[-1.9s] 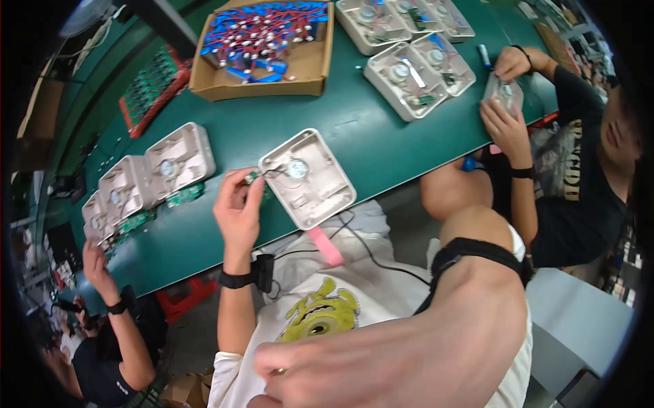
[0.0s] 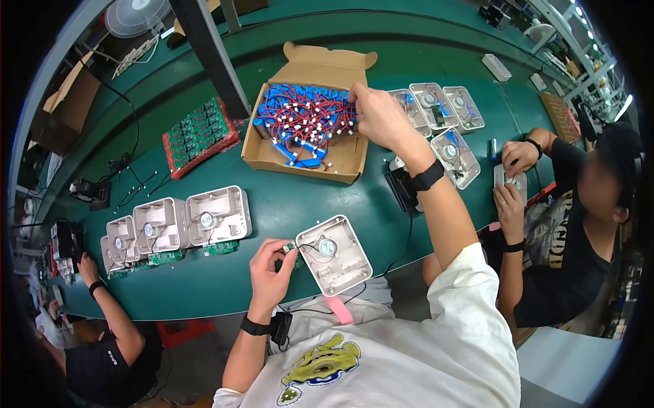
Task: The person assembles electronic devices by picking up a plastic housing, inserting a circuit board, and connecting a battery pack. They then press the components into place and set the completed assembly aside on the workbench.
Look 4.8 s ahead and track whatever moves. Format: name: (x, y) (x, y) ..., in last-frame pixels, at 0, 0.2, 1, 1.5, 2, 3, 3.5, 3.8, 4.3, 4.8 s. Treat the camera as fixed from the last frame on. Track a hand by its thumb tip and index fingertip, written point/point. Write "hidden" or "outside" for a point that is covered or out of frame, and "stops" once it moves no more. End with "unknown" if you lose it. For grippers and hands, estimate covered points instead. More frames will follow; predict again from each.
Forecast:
white plastic housing with speaker: (333, 255) (333, 255) (333, 255) (333, 255) (333, 254) (312, 260) stops
blue battery pack with wires: hidden (355, 122) (358, 244) (344, 235) (350, 239) hidden hidden hidden hidden hidden
green circuit board: (290, 252) (290, 252) (300, 237) (302, 241) (306, 239) (304, 232) (304, 233) (306, 236) (304, 234) (300, 232)
left hand: (294, 253)/(291, 244) (293, 253)/(291, 244) (302, 230)/(299, 222) (307, 234)/(308, 223) (308, 235)/(307, 223) (307, 236)/(303, 229) (306, 238)/(303, 231) (306, 238)/(305, 230) (304, 239)/(302, 233) (301, 237)/(297, 230)
right hand: (364, 113)/(357, 102) (371, 113)/(365, 101) (358, 221)/(350, 217) (354, 207)/(349, 200) (345, 215)/(348, 213) (316, 231)/(316, 231) (313, 237)/(312, 238) (315, 240)/(313, 239) (315, 236)/(313, 237) (316, 233)/(315, 222)

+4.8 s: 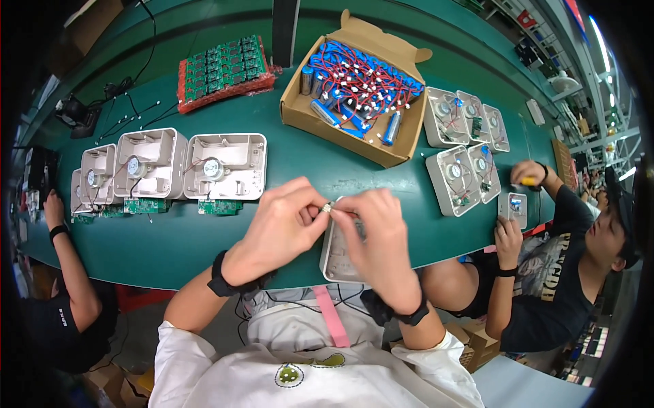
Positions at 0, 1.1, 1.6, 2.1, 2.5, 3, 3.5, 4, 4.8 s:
white plastic housing with speaker: (342, 245) (349, 250) (358, 235) (387, 222) (418, 193) (426, 191) (434, 188) stops
white plastic housing with speaker: (226, 166) (226, 166) (226, 166) (226, 166) (226, 166) (226, 166) (226, 166) (260, 174) (365, 223)
white plastic housing with speaker: (147, 163) (147, 163) (147, 163) (147, 163) (147, 163) (147, 163) (147, 163) (184, 161) (266, 170)
white plastic housing with speaker: (99, 174) (99, 174) (99, 174) (99, 174) (99, 174) (99, 174) (99, 174) (126, 163) (181, 159)
white plastic housing with speaker: (78, 191) (78, 191) (78, 191) (78, 191) (78, 191) (78, 191) (94, 179) (100, 166) (128, 164)
blue battery pack with wires: hidden (357, 220) (363, 217) (397, 214) (426, 188) (431, 187) (436, 186) (441, 185) (441, 185)
green circuit board: (325, 208) (348, 276) (367, 268) (395, 252) (428, 220) (432, 218) (437, 215) stops
green circuit board: (220, 207) (220, 207) (220, 207) (220, 207) (220, 207) (220, 207) (220, 207) (220, 207) (337, 251)
green circuit board: (146, 205) (146, 205) (146, 205) (146, 205) (146, 205) (146, 205) (146, 205) (183, 207) (278, 231)
left hand: (324, 214)/(323, 205) (333, 290)/(330, 267) (341, 286)/(352, 265) (331, 270)/(342, 245) (278, 256)/(280, 240) (144, 213)/(136, 207) (94, 173)/(89, 161) (105, 172)/(105, 154) (120, 161)/(113, 145)
right hand: (346, 213)/(353, 199) (367, 239)/(374, 226) (348, 283)/(385, 252) (379, 259)/(411, 240) (408, 228)/(433, 221) (418, 219)/(443, 218) (314, 259)/(318, 209) (275, 202)/(274, 170) (344, 259)/(381, 226)

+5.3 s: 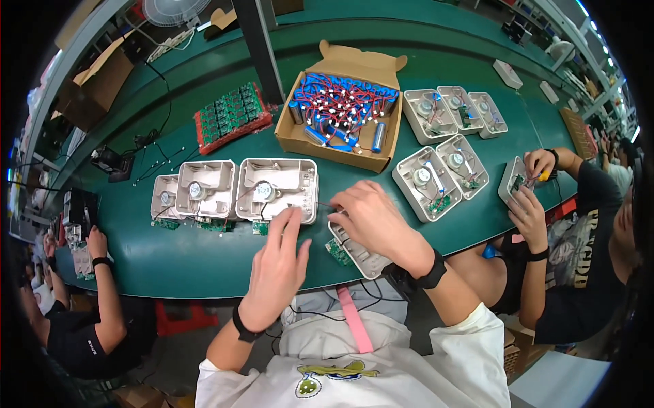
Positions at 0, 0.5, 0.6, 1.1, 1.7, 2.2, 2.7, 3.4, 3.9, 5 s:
white plastic housing with speaker: (362, 243) (367, 236) (367, 235) (371, 233) (391, 235) (382, 236) (377, 241) (373, 237) (367, 237) (379, 240)
green circuit board: (338, 252) (332, 247) (332, 247) (332, 247) (352, 226) (359, 220) (364, 225) (363, 228) (361, 225) (354, 225)
left hand: (301, 238)/(301, 228) (293, 226)/(297, 219) (298, 233)/(299, 226) (330, 247)/(315, 217) (351, 234)/(346, 225) (362, 227)/(356, 223) (364, 233)/(366, 222) (365, 238)/(369, 225) (361, 235)/(364, 223) (359, 233)/(358, 223)
right hand: (338, 219)/(338, 206) (371, 203)/(370, 202) (378, 203)/(373, 202) (398, 196)/(388, 191) (414, 196)/(406, 196) (400, 224)/(398, 221) (387, 232)/(388, 226) (384, 234)/(386, 230) (380, 225)/(380, 222) (426, 116)/(418, 106)

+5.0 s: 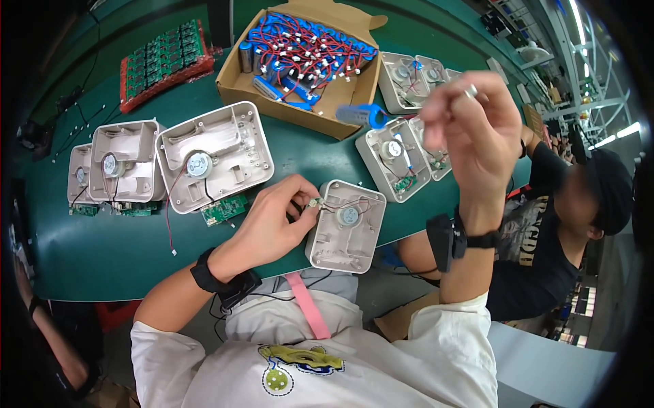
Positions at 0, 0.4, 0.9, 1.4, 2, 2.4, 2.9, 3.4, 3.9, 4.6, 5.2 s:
white plastic housing with speaker: (346, 226) (347, 226) (346, 227) (338, 228) (345, 226) (345, 227) (345, 220) (346, 219) (344, 203) (384, 172) (408, 149)
blue battery pack with wires: (362, 115) (382, 220) hidden hidden hidden (362, 193) (362, 201) (357, 200) (353, 189) (387, 151) (417, 126)
green circuit board: (312, 204) (314, 204) (317, 201) (319, 203) (320, 202) (318, 203) (315, 196) (334, 248) (335, 240) (387, 201) hidden
left hand: (316, 212)/(314, 200) (315, 211)/(316, 199) (317, 212)/(317, 199) (316, 212)/(313, 201) (317, 209)/(315, 200) (313, 213)/(314, 204) (316, 201)/(315, 186) (317, 234)/(310, 234) (319, 255)/(329, 238) (279, 250)/(289, 242) outside/(349, 395)
right hand: (448, 96)/(439, 81) (428, 208)/(418, 199) (361, 204)/(354, 202) (335, 208)/(336, 206) (336, 207)/(335, 210) (334, 207)/(331, 209) (373, 234)/(389, 212) (322, 265)/(352, 236) (320, 251)/(343, 222) (369, 204)/(389, 193) (328, 191)/(327, 160)

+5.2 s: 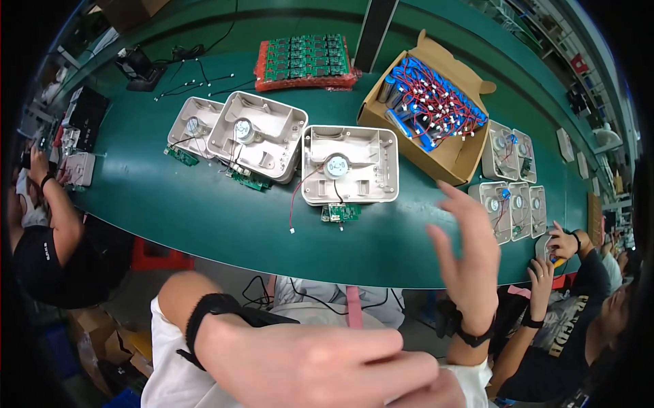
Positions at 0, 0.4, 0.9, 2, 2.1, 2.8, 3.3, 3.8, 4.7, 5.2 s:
white plastic housing with speaker: (349, 164) (355, 166) (393, 177) (427, 254) (427, 254) (422, 254) (420, 255) (419, 255) (423, 256) (424, 254)
blue battery pack with wires: hidden hidden hidden hidden hidden hidden hidden hidden (446, 145) (489, 211)
green circuit board: (341, 212) (341, 212) (361, 230) (404, 221) (404, 221) (410, 225) (413, 229) (416, 232) (404, 229) (406, 227)
left hand: outside/(439, 379) (325, 241)/(309, 230) (366, 240)/(356, 223) (398, 231)/(405, 216) (398, 232)/(405, 216) (404, 237)/(414, 220) (405, 239)/(416, 222) (405, 243)/(421, 224) (402, 240)/(410, 225) (401, 240)/(411, 224)
right hand: (435, 228)/(445, 203) (341, 180)/(320, 160) (383, 190)/(373, 173) (480, 229)/(475, 220) (480, 230)/(474, 221) (428, 244)/(426, 239) (425, 233)/(425, 235) (425, 233)/(426, 234) (475, 133)/(471, 123) (527, 197)/(527, 185)

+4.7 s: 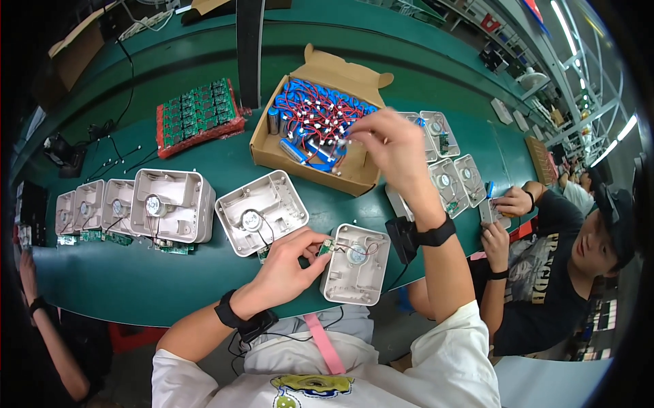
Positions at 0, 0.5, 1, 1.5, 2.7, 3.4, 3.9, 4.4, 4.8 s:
blue battery pack with wires: (338, 155) (395, 206) (387, 241) (378, 242) hidden hidden hidden hidden (376, 250)
green circuit board: (325, 248) (326, 246) (332, 255) (331, 249) (334, 248) (335, 248) (334, 248) (334, 248) (337, 258)
left hand: (328, 258)/(331, 242) (327, 258)/(331, 241) (324, 260)/(337, 247) (325, 259)/(336, 244) (330, 260)/(336, 241) (330, 258)/(335, 241) (329, 257)/(336, 238) (328, 257)/(337, 239) (337, 267)/(340, 253)
right hand: (365, 132)/(358, 125) (433, 178)/(429, 165) (410, 226)/(409, 219) (395, 228)/(392, 225) (345, 253)/(349, 251) (346, 252)/(351, 251) (345, 251)/(348, 250) (347, 248)/(348, 247) (335, 306)/(358, 261)

